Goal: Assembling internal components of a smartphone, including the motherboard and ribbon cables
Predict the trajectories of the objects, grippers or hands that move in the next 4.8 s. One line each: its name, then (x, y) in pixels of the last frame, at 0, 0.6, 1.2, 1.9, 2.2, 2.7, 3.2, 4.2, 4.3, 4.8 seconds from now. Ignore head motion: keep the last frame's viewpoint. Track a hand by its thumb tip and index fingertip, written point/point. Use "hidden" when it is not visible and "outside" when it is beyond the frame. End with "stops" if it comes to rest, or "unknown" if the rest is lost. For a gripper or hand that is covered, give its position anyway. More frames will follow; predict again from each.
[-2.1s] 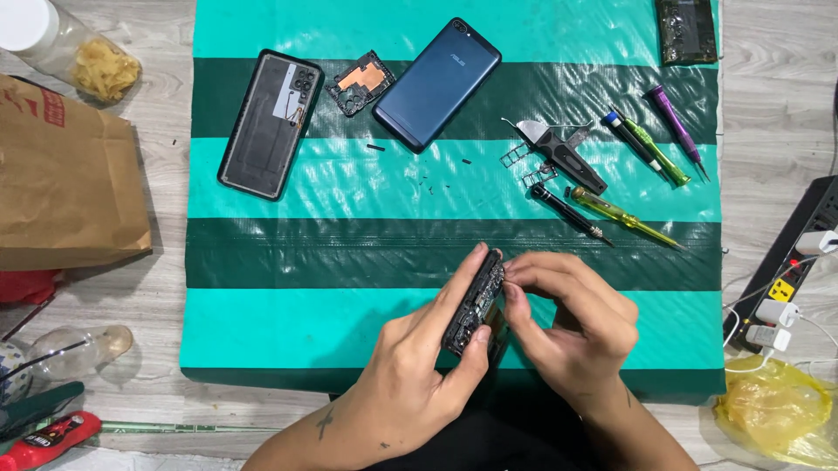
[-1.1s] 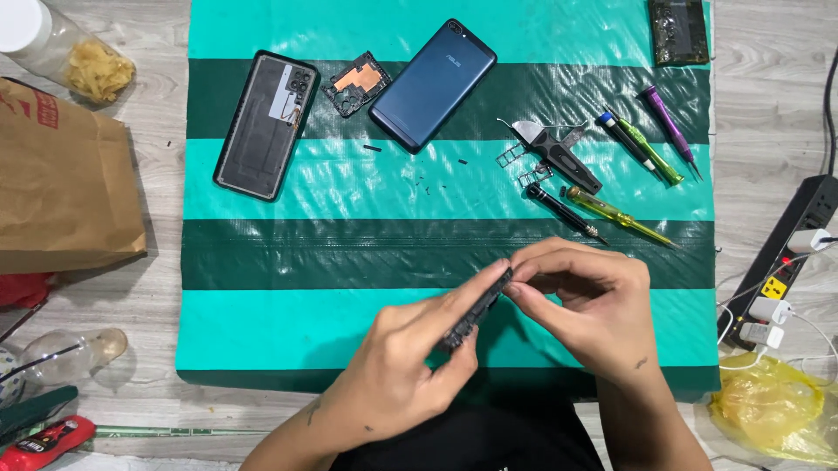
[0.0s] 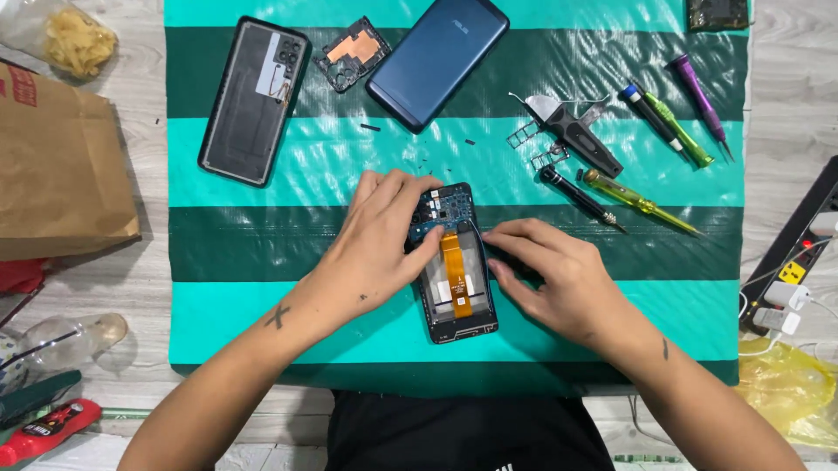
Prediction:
left hand: (432, 231)/(439, 183) (451, 242)/(462, 225) (452, 248)/(470, 228) (451, 249)/(469, 229) (453, 247)/(470, 226) (455, 253)/(469, 226) (455, 260)/(469, 227) (446, 239)/(458, 216) stops
right hand: (490, 259)/(485, 239) (492, 256)/(482, 242) (486, 257)/(477, 240) (495, 286)/(483, 269) (499, 315)/(480, 278) (505, 336)/(482, 300) (560, 318)/(523, 291) (521, 323)/(476, 272) (515, 303)/(473, 261) (490, 276)/(467, 233)

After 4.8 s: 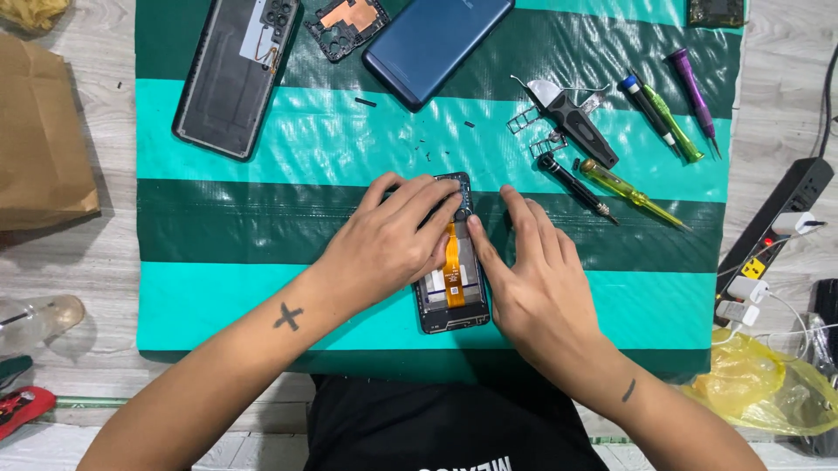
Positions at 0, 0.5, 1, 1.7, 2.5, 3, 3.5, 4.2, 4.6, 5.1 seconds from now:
opened smartphone with orange ribbon cable: (449, 254) (449, 253) (455, 253) (454, 253) (449, 255) (448, 255) (452, 252) (468, 259) stops
left hand: (448, 226)/(457, 198) (449, 225)/(461, 199) (446, 236)/(466, 210) (447, 241)/(464, 205) (444, 235)/(460, 208) (444, 231)/(460, 209) (422, 231)/(426, 166) (435, 242)/(436, 176) (433, 236)/(433, 183) (450, 233)/(440, 182)
right hand: (491, 264)/(470, 218) (492, 247)/(471, 206) (524, 270)/(485, 226) (506, 255)/(479, 211) (515, 283)/(479, 250) (512, 347)/(486, 311) (479, 435)/(425, 443) (529, 237)/(506, 212) (483, 224)/(473, 197) (497, 223)/(485, 200)

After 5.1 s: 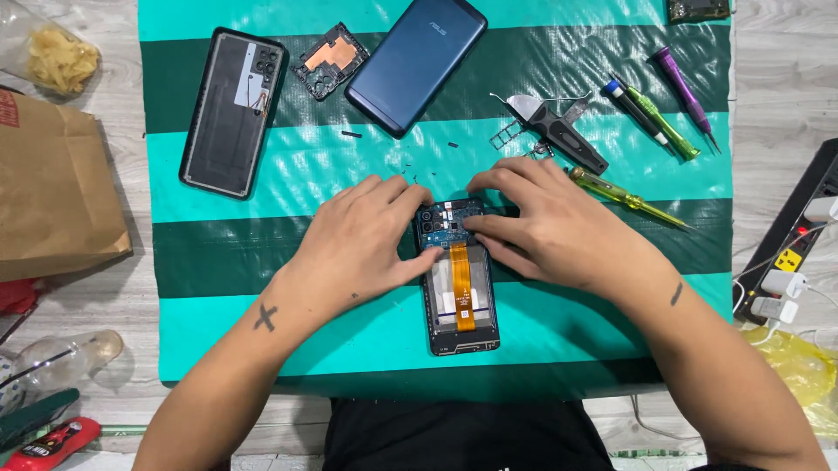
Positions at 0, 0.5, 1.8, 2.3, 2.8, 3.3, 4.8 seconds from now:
black-handled metal pry tool: (558, 132) (558, 132) (558, 132) (558, 132) (558, 132) (548, 122) (585, 111)
left hand: (439, 253)/(425, 205) (425, 246)/(425, 214) (421, 248)/(423, 231) (425, 247)/(423, 232) (420, 244)/(422, 214) (426, 266)/(429, 240) (269, 126)/(209, 48)
right hand: (481, 241)/(468, 220) (462, 249)/(446, 224) (464, 250)/(445, 224) (465, 248)/(446, 222) (448, 264)/(439, 222) (545, 157)/(541, 138) (646, 82)/(626, 101)

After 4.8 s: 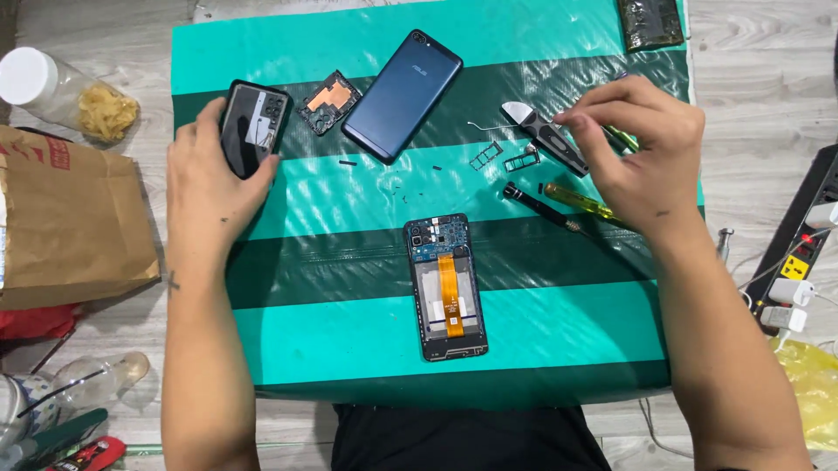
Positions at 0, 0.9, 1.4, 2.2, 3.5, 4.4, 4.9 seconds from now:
black phone back cover: (246, 147) (235, 128) stops
black motherboard cover with copper patch: (329, 102) (329, 102) (331, 100) (367, 150) (434, 237) stops
left hand: (271, 159)/(223, 99) (280, 137)/(245, 90) (319, 129)/(311, 124) (309, 144)/(314, 146) (382, 199)/(387, 199) (406, 251)/(408, 227) (408, 253)/(411, 223)
right hand: (572, 106)/(562, 123) (538, 134)/(539, 135) (532, 141)/(533, 142) (481, 203)/(473, 162) (458, 259)/(446, 233) (452, 260)/(445, 236) (451, 260)/(446, 239)

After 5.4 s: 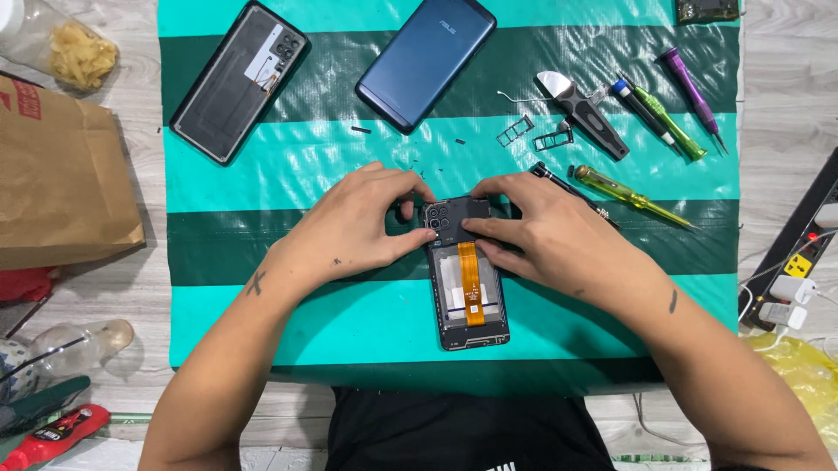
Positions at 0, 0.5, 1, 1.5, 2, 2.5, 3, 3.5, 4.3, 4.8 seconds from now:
opened smartphone with orange ribbon cable: (466, 272) (466, 274) (463, 276) (477, 310) (482, 327) (472, 308) (474, 295) (466, 280) stops
black motherboard cover with copper patch: (458, 221) (461, 221) (463, 227) (482, 288) (486, 316) (475, 247) (476, 224) (468, 224) (459, 231) (459, 231)
black precision screwdriver: (570, 191) (570, 191) (570, 191) (570, 191) (570, 191) (570, 191) (570, 191) (558, 185) (569, 159) (554, 151)
left hand: (433, 236)/(430, 208) (440, 251)/(436, 207) (451, 237)/(454, 212) (469, 300)/(484, 285) (468, 323)/(493, 315) (447, 226)/(466, 243) (447, 235)/(477, 180) (450, 229)/(471, 187) (406, 179)/(411, 168) (415, 175)/(419, 169)
right hand: (479, 248)/(466, 219) (482, 245)/(472, 220) (494, 253)/(483, 232) (502, 288)/(498, 288) (508, 325)/(517, 328) (497, 251)/(533, 302) (500, 221)/(520, 283) (559, 163)/(572, 159) (581, 131)/(572, 154) (548, 151)/(556, 142)

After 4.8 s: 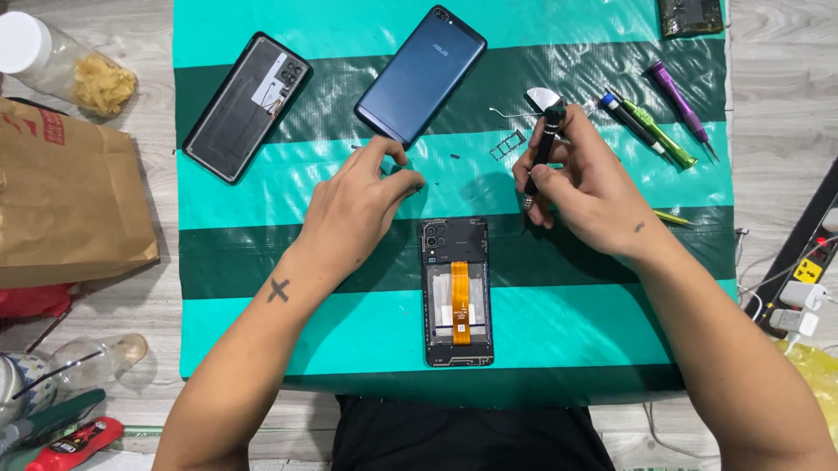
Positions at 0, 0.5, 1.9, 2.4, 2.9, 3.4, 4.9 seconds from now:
black precision screwdriver: (541, 162) (527, 163) (486, 194) (477, 203) (475, 202) (472, 203) (407, 203)
left hand: (410, 188)/(414, 182) (404, 184)/(403, 182) (431, 223)/(443, 218) (427, 222)/(441, 220) (427, 222)/(441, 220) (427, 221)/(442, 216) (440, 224)/(445, 115)
right hand: (534, 163)/(540, 154) (522, 165)/(525, 156) (476, 207)/(469, 197) (467, 212)/(463, 205) (466, 210)/(461, 206) (462, 211)/(464, 195) (431, 194)/(407, 170)

